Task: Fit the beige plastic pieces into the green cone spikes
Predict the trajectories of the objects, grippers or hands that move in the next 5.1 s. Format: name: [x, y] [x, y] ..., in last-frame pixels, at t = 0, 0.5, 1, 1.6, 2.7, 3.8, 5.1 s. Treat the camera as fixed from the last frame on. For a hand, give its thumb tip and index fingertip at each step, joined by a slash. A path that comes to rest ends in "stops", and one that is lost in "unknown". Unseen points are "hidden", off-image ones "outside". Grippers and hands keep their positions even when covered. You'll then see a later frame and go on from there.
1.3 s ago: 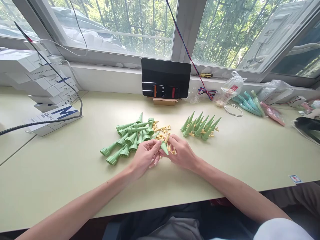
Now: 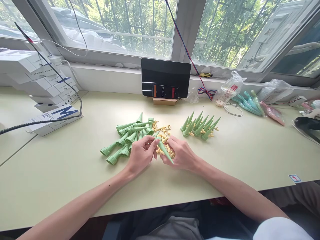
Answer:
green cone spike: [164, 149] [163, 149] [162, 148] [163, 149] [160, 145] [156, 151] [162, 149]
left hand: [159, 141]/[158, 144] [158, 141]/[157, 143] [158, 141]/[156, 142] [159, 144]/[158, 146] [161, 148]/[160, 148] [159, 144]/[161, 141] [163, 141]/[162, 138]
right hand: [163, 154]/[169, 151] [162, 158]/[167, 152] [161, 162]/[167, 152] [161, 160]/[167, 152] [160, 156]/[169, 155] [161, 150]/[165, 153] [166, 146]/[167, 155]

